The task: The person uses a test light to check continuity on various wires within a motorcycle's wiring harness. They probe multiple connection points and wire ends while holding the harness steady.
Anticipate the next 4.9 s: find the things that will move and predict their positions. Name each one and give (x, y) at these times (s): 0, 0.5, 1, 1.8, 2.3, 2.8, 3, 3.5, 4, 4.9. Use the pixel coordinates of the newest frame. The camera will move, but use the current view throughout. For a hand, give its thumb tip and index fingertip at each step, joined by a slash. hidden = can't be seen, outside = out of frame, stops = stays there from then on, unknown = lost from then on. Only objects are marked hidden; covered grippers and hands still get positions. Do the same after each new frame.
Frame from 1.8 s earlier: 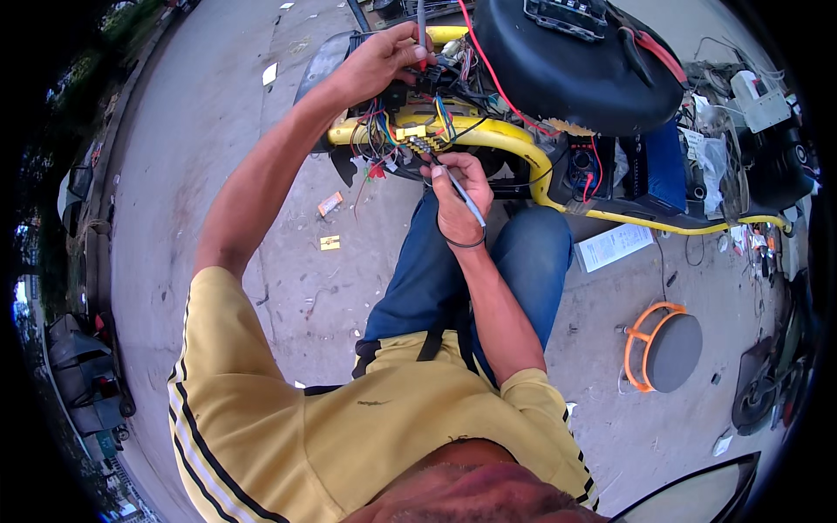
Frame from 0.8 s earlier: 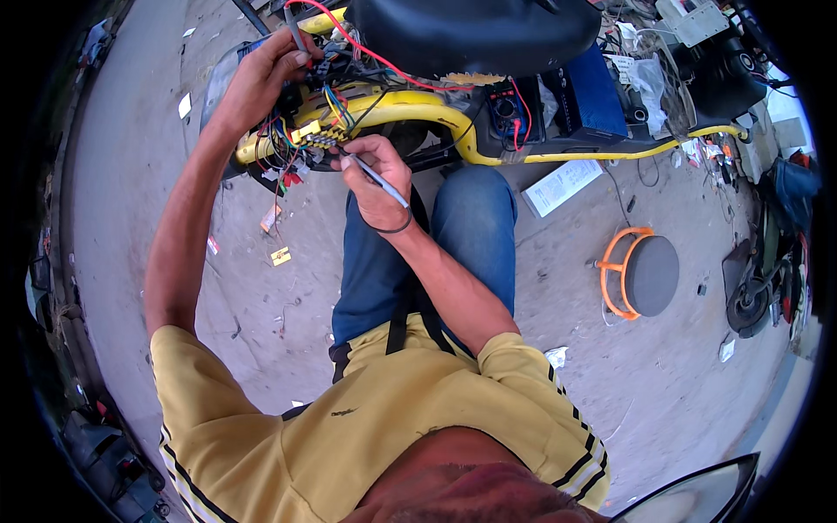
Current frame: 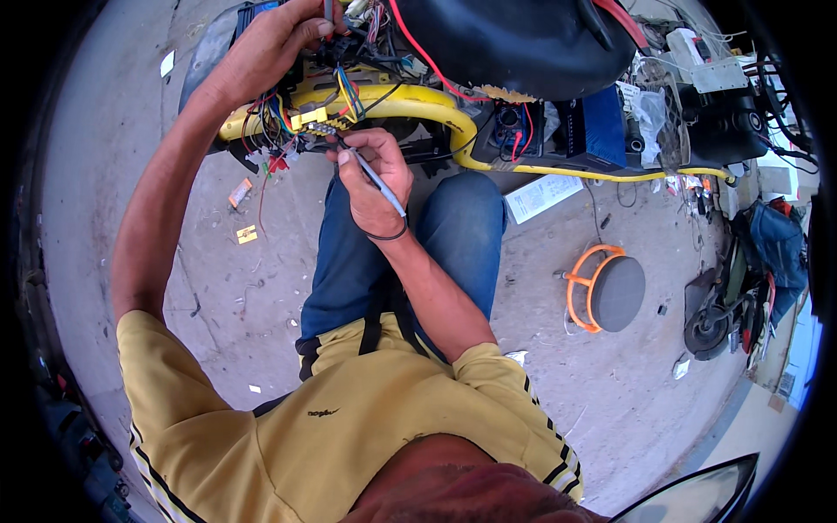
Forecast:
grey test probe with red tip and red lead: (328, 13) (338, 4) outside outside outside outside outside outside outside outside
left hand: (326, 23)/(336, 20) (336, 19)/(348, 17) outside outside outside (363, 5)/(373, 3) (364, 5)/(376, 0) (339, 7)/(350, 12) (331, 8)/(339, 9) (323, 15)/(332, 11)
right hand: (341, 155)/(348, 141) (346, 156)/(353, 142) (352, 152)/(358, 138) (358, 151)/(363, 135) (358, 151)/(363, 137) (354, 154)/(358, 140) (352, 155)/(358, 141) stops

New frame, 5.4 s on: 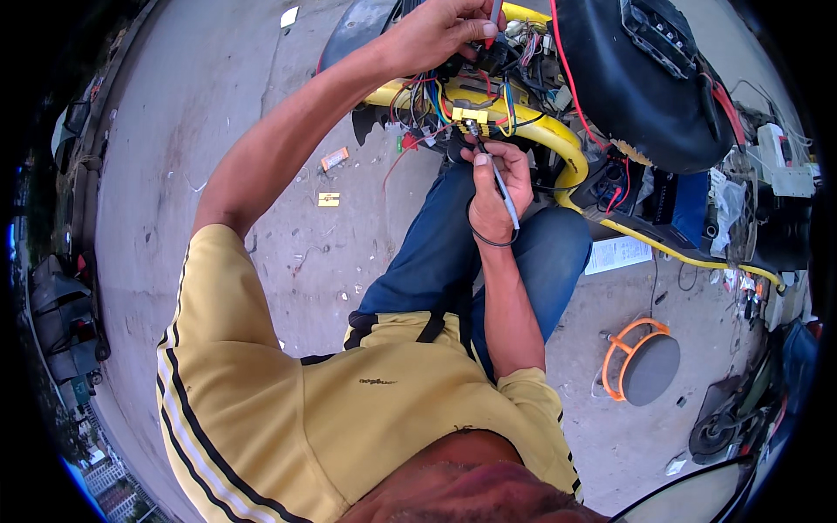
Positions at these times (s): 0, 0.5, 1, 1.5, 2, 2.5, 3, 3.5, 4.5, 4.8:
grey test probe with red tip and red lead: (496, 13) (489, 7) (476, 3) (474, 3) (477, 2) outside (479, 2) (493, 14) (475, 3) outside
left hand: (493, 29)/(499, 31) (487, 27)/(496, 26) (476, 28)/(484, 26) (475, 26)/(483, 27) (474, 26)/(487, 24) (484, 27)/(492, 24) (486, 27)/(495, 22) (482, 32)/(491, 33) (477, 31)/(487, 29) (487, 23)/(495, 18)

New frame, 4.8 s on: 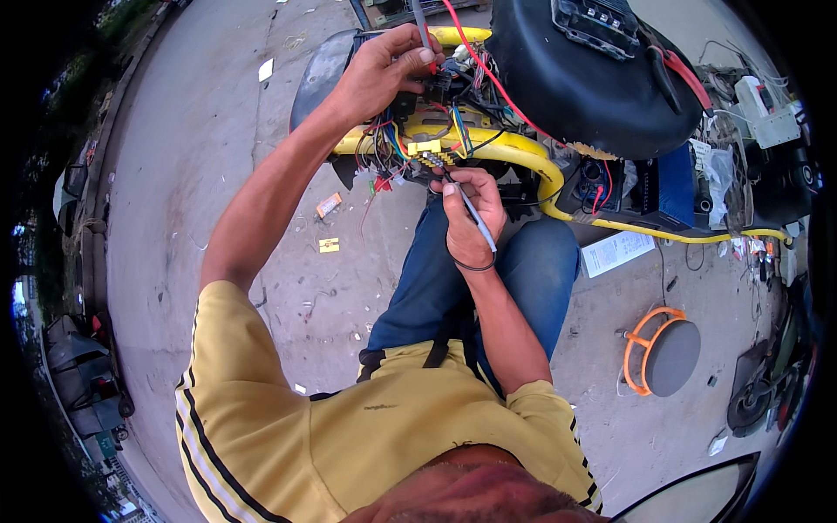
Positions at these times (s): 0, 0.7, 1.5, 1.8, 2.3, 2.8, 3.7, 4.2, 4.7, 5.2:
grey test probe with red tip and red lead: (422, 29) (438, 28) (440, 49) (436, 44) (440, 60) (461, 119) (494, 240) (531, 236) (533, 234) (536, 218)
grey test probe with black tip and black lead: (472, 211) (472, 211) (464, 211) (465, 211) (476, 209) (477, 203) (544, 268) (555, 248) (557, 246) (556, 236)
small black relay with red and yellow wires: (441, 85) (441, 85) (441, 85) (441, 85) (441, 85) (441, 85) (441, 85) (439, 75) (463, 48) (463, 46)
left hand: (432, 55)/(440, 47) (445, 53)/(451, 57) (439, 69)/(445, 67) (434, 67)/(438, 66) (440, 48)/(450, 45) (411, 79)/(415, 67) (440, 249)/(429, 232) (428, 91)/(433, 60) (447, 56)/(446, 40) (446, 51)/(451, 42)
right hand: (445, 187)/(453, 175) (446, 189)/(454, 177) (437, 188)/(445, 176) (437, 187)/(445, 175) (448, 184)/(456, 172) (448, 178)/(455, 166) (522, 224)/(508, 219) (537, 216)/(528, 211) (537, 212)/(529, 204) (536, 204)/(529, 196)

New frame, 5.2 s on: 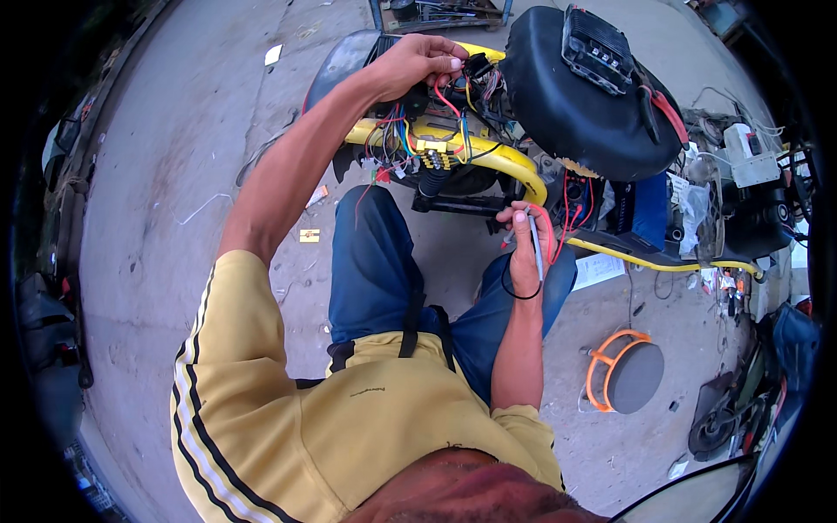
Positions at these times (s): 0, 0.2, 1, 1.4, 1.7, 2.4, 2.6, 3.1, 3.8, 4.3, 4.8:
grey test probe with red tip and red lead: (518, 225) (519, 227) (527, 220) (534, 218) (541, 208) (504, 126) (499, 126) (499, 125) (488, 107) (478, 94) (483, 101)
grey test probe with black tip and black lead: (535, 243) (537, 247) (555, 264) (558, 267) (559, 262) (521, 209) (517, 209) (511, 213) (508, 206) (502, 187) (503, 188)
small black relay with red and yellow wires: (476, 63) (473, 64) (463, 76) (464, 85) (462, 89) (463, 91) (462, 90) (464, 94) (450, 90) (459, 90) (458, 93)
left hand: (460, 65)/(465, 57) (457, 59)/(465, 58) (480, 66)/(472, 74) (485, 67)/(469, 79) (481, 69)/(465, 80) (477, 79)/(468, 81) (477, 83)/(474, 71) (474, 79)/(474, 66) (450, 67)/(456, 61) (461, 75)/(466, 65) (461, 75)/(466, 66)
right hand: (520, 212)/(514, 204) (525, 213)/(519, 206) (546, 225)/(549, 218) (553, 228)/(555, 220) (555, 222)/(560, 212) (520, 158)/(527, 149) (518, 160)/(525, 150) (513, 164)/(517, 149) (506, 152)/(511, 136) (505, 132)/(503, 113) (505, 138)/(505, 120)

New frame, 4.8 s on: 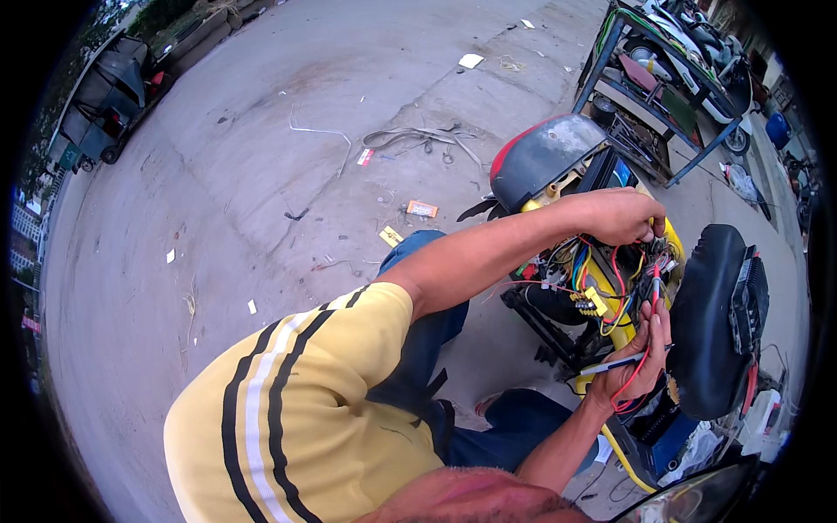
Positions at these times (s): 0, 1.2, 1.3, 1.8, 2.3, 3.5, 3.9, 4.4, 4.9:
grey test probe with red tip and red lead: (655, 284) (655, 278) (655, 278) (655, 277) (656, 277) (651, 270) (652, 265) (649, 260) (651, 268)
grey test probe with black tip and black lead: (613, 363) (624, 362) (624, 362) (626, 359) (626, 352) (612, 348) (621, 347) (608, 336) (613, 347)
small black relay with red and yellow wires: (634, 252) (641, 240) (643, 240) (645, 240) (645, 241) (646, 240) (644, 237) (644, 240) (648, 243)
left hand: (648, 240)/(655, 234) (635, 232)/(657, 232) (634, 233)/(658, 232) (632, 237)/(658, 234) (632, 240)/(658, 232) (633, 243)/(661, 232) (632, 242)/(658, 232) (632, 248)/(657, 234) (638, 254)/(661, 237)
right hand: (646, 326)/(659, 314) (651, 322)/(664, 314) (653, 322)/(666, 313) (655, 320)/(667, 312) (655, 312)/(664, 304) (642, 307)/(652, 301) (647, 299)/(655, 293) (638, 296)/(651, 281) (644, 308)/(655, 297)

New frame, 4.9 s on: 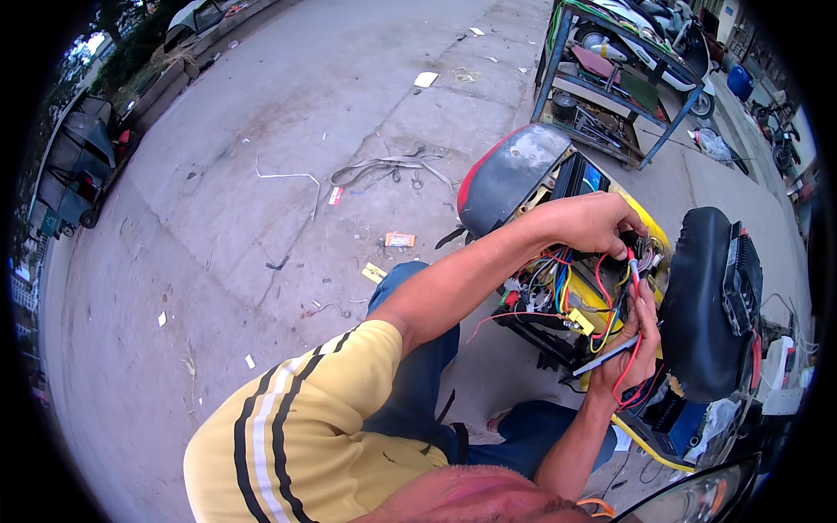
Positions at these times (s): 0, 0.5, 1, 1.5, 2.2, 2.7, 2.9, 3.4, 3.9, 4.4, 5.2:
grey test probe with black tip and black lead: (607, 356) (612, 355) (611, 353) (605, 346) (609, 342) (613, 346) (614, 350) (608, 343) (611, 339) (614, 339) (607, 339)
left hand: (620, 256)/(640, 232) (612, 241)/(639, 224) (614, 243)/(640, 226) (618, 249)/(636, 236) (622, 262)/(628, 252) (616, 252)/(634, 243) (614, 252)/(633, 243) (619, 252)/(633, 241) (621, 258)/(633, 243) (630, 259)/(633, 244) (629, 267)/(638, 246)
right hand: (633, 311)/(643, 298) (636, 304)/(645, 297) (635, 303)/(642, 295) (629, 298)/(639, 289) (634, 292)/(645, 282) (638, 299)/(648, 292) (637, 301)/(647, 293) (632, 296)/(642, 285) (636, 292)/(646, 280) (639, 290)/(653, 278) (638, 293)/(645, 275)

